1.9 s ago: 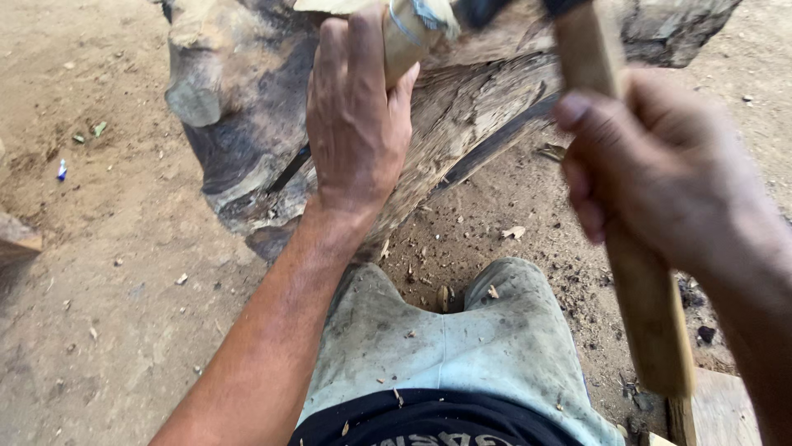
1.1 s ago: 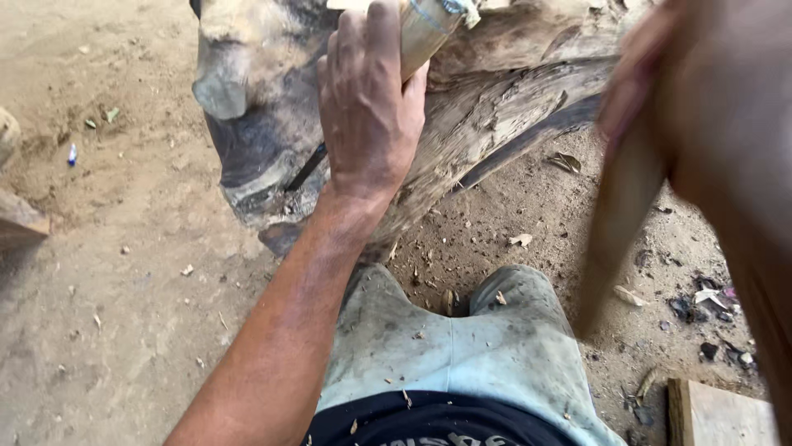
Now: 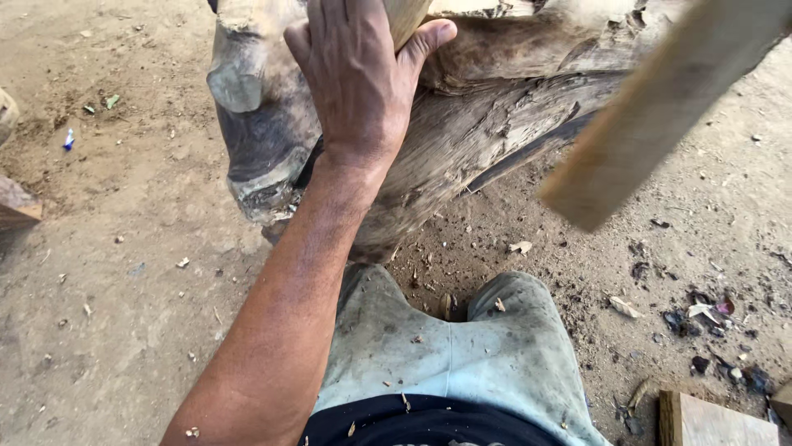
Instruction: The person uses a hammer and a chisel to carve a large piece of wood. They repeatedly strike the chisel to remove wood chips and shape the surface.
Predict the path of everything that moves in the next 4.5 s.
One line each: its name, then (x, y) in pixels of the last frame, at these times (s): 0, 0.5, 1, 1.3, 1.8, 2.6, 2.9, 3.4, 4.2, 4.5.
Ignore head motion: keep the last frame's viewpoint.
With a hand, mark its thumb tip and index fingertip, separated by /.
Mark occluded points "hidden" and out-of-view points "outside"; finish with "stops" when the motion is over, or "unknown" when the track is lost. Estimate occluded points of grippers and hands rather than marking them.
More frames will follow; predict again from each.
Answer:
claw hammer with wooden handle: (705, 56) (676, 131) (640, 142) (722, 212) (671, 212) (623, 278) (643, 284) (624, 295) (579, 351) (551, 356)
chisel with wire-wrapped wooden handle: (390, 31) (399, 41) (412, 56) (443, 179) (433, 100) (438, 142) (460, 161) (441, 170) (252, 263) (291, 248)
left hand: (458, 35)/outside (466, 48)/outside (470, 66)/(398, 24) (466, 150)/(454, 144) (448, 93)/(430, 80) (454, 146)/(441, 130) (487, 151)/(473, 134) (473, 170)/(459, 139) (267, 274)/(231, 207) (312, 255)/(267, 215)
right hand: (628, 13)/(613, 52) outside/(606, 44) (633, 48)/outside (707, 164)/(730, 87) (680, 132)/(683, 74) (594, 211)/(586, 163) (627, 242)/(619, 241) (605, 250)/(595, 245) (547, 324)/(557, 326) (523, 342)/(524, 329)

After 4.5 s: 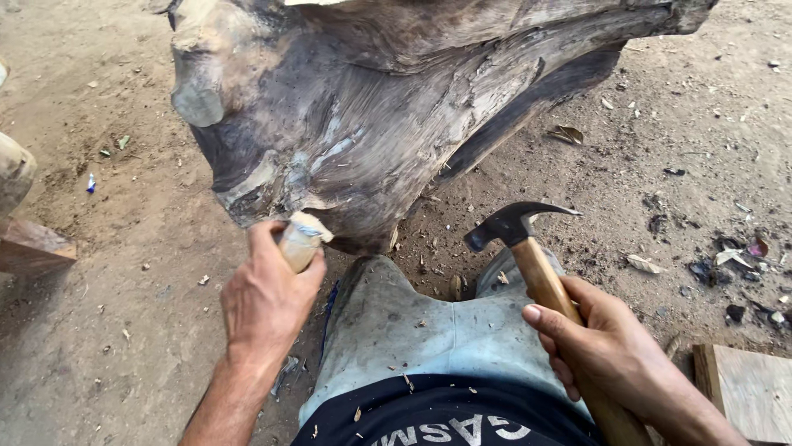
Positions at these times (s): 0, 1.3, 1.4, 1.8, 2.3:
claw hammer with wooden handle: (563, 322) (550, 350) (552, 352) (568, 359) (573, 374)
chisel with wire-wrapped wooden handle: (293, 250) (413, 296) (416, 292) (419, 286) (455, 282)
left hand: (313, 254)/(266, 223) (434, 306)/(408, 277) (435, 305)/(408, 277) (441, 301)/(413, 274) (478, 297)/(451, 274)
right hand: (531, 311)/(534, 299) (522, 325)/(524, 335) (522, 325)/(525, 336) (541, 330)/(544, 343) (548, 326)/(546, 336)

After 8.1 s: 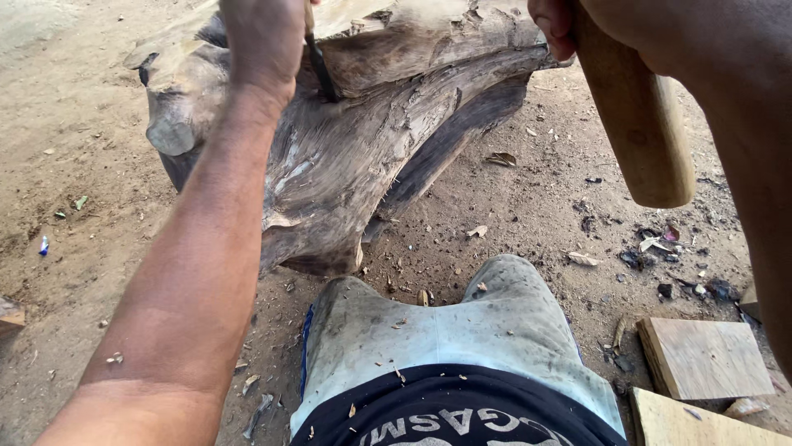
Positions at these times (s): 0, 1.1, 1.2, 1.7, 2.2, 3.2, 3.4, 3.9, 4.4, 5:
claw hammer with wooden handle: hidden (648, 58) (670, 48) (647, 95) (643, 100) (610, 157) (675, 188) (718, 189) (746, 148) (711, 134)
chisel with wire-wrapped wooden handle: (307, 31) (330, 27) (328, 29) (310, 14) (320, 5) (361, 67) (442, 98) (439, 97) (429, 60) (342, 17)
left hand: outside outside outside/(328, 6) outside (357, 10)/outside (404, 66)/(378, 28) (455, 98)/(455, 66) (452, 105)/(448, 65) (450, 72)/(435, 31) outside

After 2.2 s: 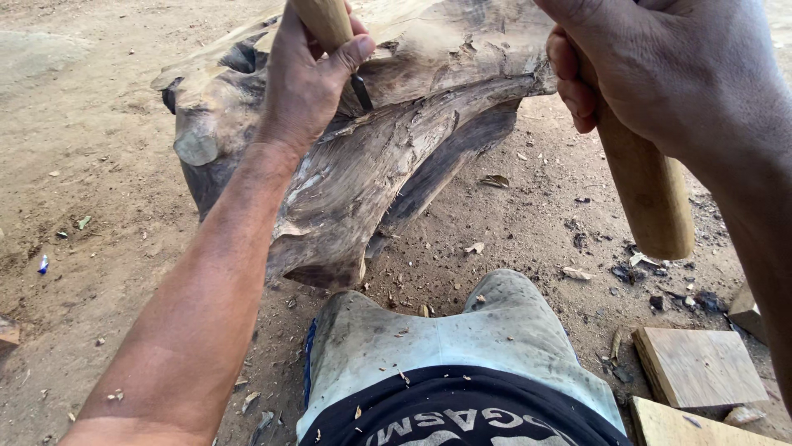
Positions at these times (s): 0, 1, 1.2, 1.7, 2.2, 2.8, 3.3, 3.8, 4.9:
claw hammer with wooden handle: (619, 111) (594, 161) (653, 190) (688, 186) (705, 147) (678, 140) (675, 159) (673, 181) (650, 179)
chisel with wire-wrapped wooden handle: (334, 37) (369, 91) (442, 119) (439, 118) (431, 85) (350, 50) (471, 141) (428, 139) (424, 130)
left hand: (367, 41)/(347, 19) (408, 91)/(386, 57) (453, 120)/(454, 90) (451, 126)/(447, 89) (449, 96)/(437, 60) (366, 10)/(367, 13) (471, 136)/(482, 110) (432, 142)/(445, 113) (446, 136)/(438, 109)
right hand: outside/(555, 59) (564, 130)/(571, 152) (620, 178)/(625, 199) (663, 189)/(656, 199) (627, 128)/(618, 148) (635, 79)/(632, 120) (654, 139)/(646, 168) (639, 181)/(635, 198) (613, 170)/(619, 201)

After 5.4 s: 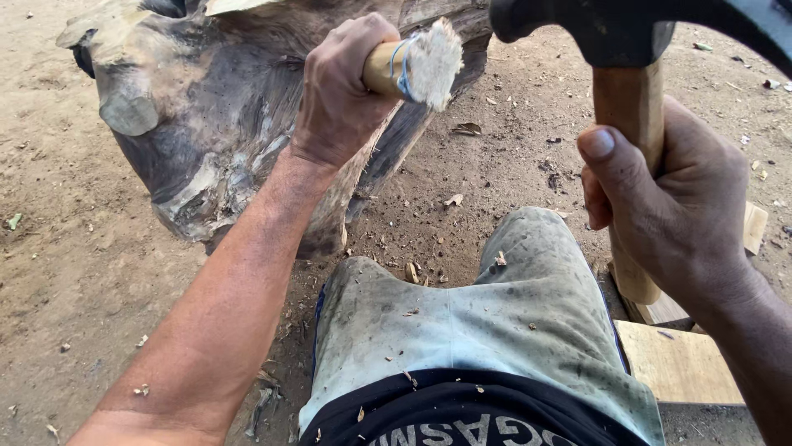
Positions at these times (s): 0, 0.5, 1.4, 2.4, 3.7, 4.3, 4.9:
claw hammer with wooden handle: (629, 124) (596, 178) (555, 165) (558, 200) (502, 208) (564, 127) (574, 162)
chisel with wire-wrapped wooden handle: (381, 69) (369, 116) (207, 71) (360, 145) (350, 133) (243, 39) (258, 73)
left hand: (428, 65)/(397, 57) (410, 95)/(385, 89) (262, 44)/(251, 44) (367, 138)/(375, 113) (356, 126)/(364, 100) (288, 45)/(279, 25) (293, 64)/(273, 43)
right hand: (592, 143)/(599, 163) (542, 186)/(545, 179) (530, 191)/(549, 188) (513, 212)/(527, 194) (474, 220)/(494, 191) (518, 149)/(537, 138) (530, 179)/(549, 163)

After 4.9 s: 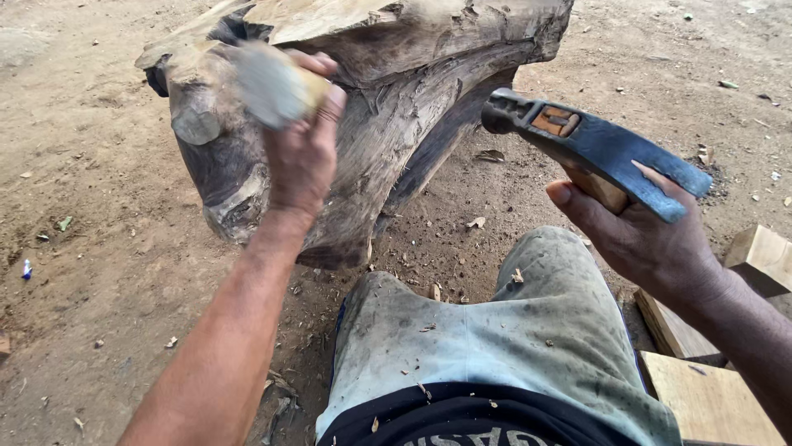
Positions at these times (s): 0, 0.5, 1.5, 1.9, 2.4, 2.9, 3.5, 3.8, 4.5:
claw hammer with wooden handle: (600, 186) (660, 209) (728, 271) (701, 234) (664, 199) (602, 192) (618, 180) (652, 190) (648, 198)
chisel with wire-wrapped wooden handle: (307, 95) (447, 113) (491, 93) (493, 94) (477, 65) (466, 56) (414, 69) (393, 74) (469, 101)
left hand: (339, 88)/(323, 69) (454, 132)/(451, 104) (485, 104)/(503, 83) (485, 108)/(507, 84) (481, 82)/(494, 41) (473, 76)/(474, 42) unknown
right hand: (557, 200)/(575, 186) (617, 213)/(629, 236) outside/(767, 235) (772, 208)/(723, 207) (676, 153)/(622, 155) (559, 138)/(545, 154) (616, 160)/(587, 185) (684, 137)/(633, 173) (702, 126)/(625, 167)

